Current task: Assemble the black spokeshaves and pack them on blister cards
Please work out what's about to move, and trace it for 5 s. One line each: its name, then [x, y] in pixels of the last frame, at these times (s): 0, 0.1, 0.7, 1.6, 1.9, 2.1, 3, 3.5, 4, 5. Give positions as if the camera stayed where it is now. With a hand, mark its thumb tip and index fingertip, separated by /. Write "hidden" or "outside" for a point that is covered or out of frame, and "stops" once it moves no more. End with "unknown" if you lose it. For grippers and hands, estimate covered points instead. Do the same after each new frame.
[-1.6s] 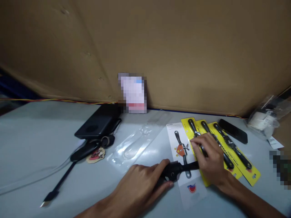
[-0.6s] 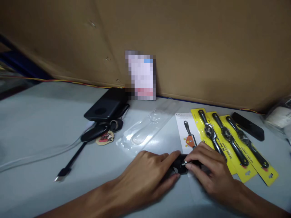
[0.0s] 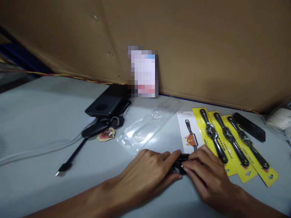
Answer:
left hand: [179, 174]/[180, 157] [180, 174]/[181, 158] [181, 172]/[179, 160] [181, 174]/[178, 161] [182, 173]/[177, 162] [182, 173]/[176, 164] [180, 174]/[178, 159] [180, 174]/[177, 161] [180, 173]/[178, 160] [182, 174]/[180, 158]
right hand: [190, 166]/[182, 169] [190, 169]/[179, 169] [188, 166]/[178, 165] [184, 170]/[181, 167] [183, 167]/[179, 173] [183, 165]/[178, 173] [186, 173]/[177, 164] [181, 172]/[185, 171] [184, 165]/[188, 176] [193, 165]/[195, 165]

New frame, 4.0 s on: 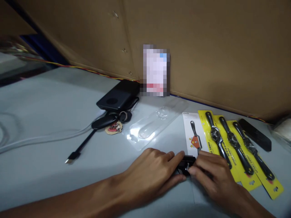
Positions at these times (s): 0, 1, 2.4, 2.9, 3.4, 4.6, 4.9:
right hand: [189, 166]/[191, 178] [197, 167]/[198, 168] [191, 173]/[187, 180] [197, 167]/[197, 170] [196, 167]/[198, 173] [197, 172]/[185, 163] [196, 175]/[193, 181]

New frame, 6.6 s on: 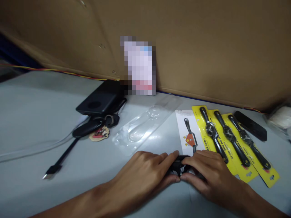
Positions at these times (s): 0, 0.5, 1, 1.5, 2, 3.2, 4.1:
black spokeshave: [181, 165] [180, 163] [180, 163] [183, 157] [200, 123] [190, 139] [185, 138]
small silver thumb screw: [182, 170] [182, 169] [183, 169] [184, 163] hidden [190, 143] hidden
left hand: [182, 177]/[179, 158] [182, 177]/[179, 158] [180, 175]/[179, 155] [183, 172]/[181, 148] [162, 119]/[158, 101] [185, 148]/[175, 138] [178, 144]/[170, 140]
right hand: [181, 174]/[183, 169] [179, 170]/[187, 174] [186, 167]/[188, 169] [199, 159]/[190, 148] [210, 131]/[207, 130] [202, 141]/[201, 144] [184, 146]/[189, 153]

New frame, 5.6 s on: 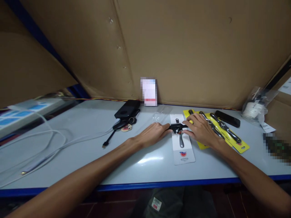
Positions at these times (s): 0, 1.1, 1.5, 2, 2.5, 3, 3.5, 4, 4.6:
black spokeshave: [176, 128] [177, 129] [175, 131] [175, 131] [175, 131] [175, 130] [176, 131] [176, 133] [176, 137]
small silver thumb screw: [177, 131] [177, 132] [175, 135] [176, 134] [175, 135] [176, 134] [176, 135] [176, 136] [176, 140]
left hand: [171, 130]/[166, 134] [173, 134]/[165, 132] [176, 137]/[164, 132] [174, 136]/[164, 132] [174, 136]/[164, 132] [171, 135]/[164, 133] [169, 133]/[164, 135] [170, 134]/[165, 137] [172, 142]/[163, 141]
right hand: [183, 130]/[184, 125] [182, 132]/[185, 133] [181, 134]/[184, 134] [181, 134]/[184, 133] [181, 133]/[183, 133] [182, 133]/[183, 132] [181, 133]/[183, 133] [181, 136]/[183, 133] [178, 140]/[178, 130]

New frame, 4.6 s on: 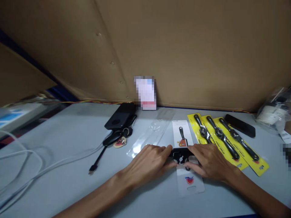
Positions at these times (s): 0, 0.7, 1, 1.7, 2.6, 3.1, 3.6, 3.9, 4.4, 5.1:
left hand: [177, 161]/[166, 158] [177, 161]/[166, 159] [174, 159]/[165, 160] [170, 157]/[165, 162] [179, 161]/[167, 157] [176, 160]/[166, 158] [176, 161]/[166, 158] [178, 162]/[167, 157] [166, 151]/[164, 158] [167, 153]/[165, 159]
right hand: [184, 161]/[183, 146] [184, 160]/[182, 146] [186, 157]/[184, 150] [186, 157]/[183, 150] [186, 156]/[182, 150] [185, 157]/[182, 151] [186, 157]/[183, 150] [188, 157]/[183, 149] [189, 151]/[183, 146] [189, 152]/[184, 148]

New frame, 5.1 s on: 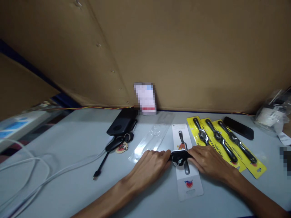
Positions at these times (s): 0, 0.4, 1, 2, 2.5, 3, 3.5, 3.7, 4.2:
left hand: [167, 159]/[165, 163] [166, 158]/[164, 164] [177, 166]/[165, 163] [177, 165]/[166, 163] [178, 168]/[166, 164] [178, 164]/[165, 164] [177, 165]/[165, 164] [173, 159]/[164, 165] [169, 162]/[164, 166]
right hand: [189, 157]/[183, 152] [188, 157]/[183, 152] [189, 158]/[183, 153] [188, 159]/[184, 156] [187, 161]/[185, 158] [187, 162]/[190, 163] [187, 160]/[183, 153] [188, 160]/[183, 153] [188, 160]/[185, 158]

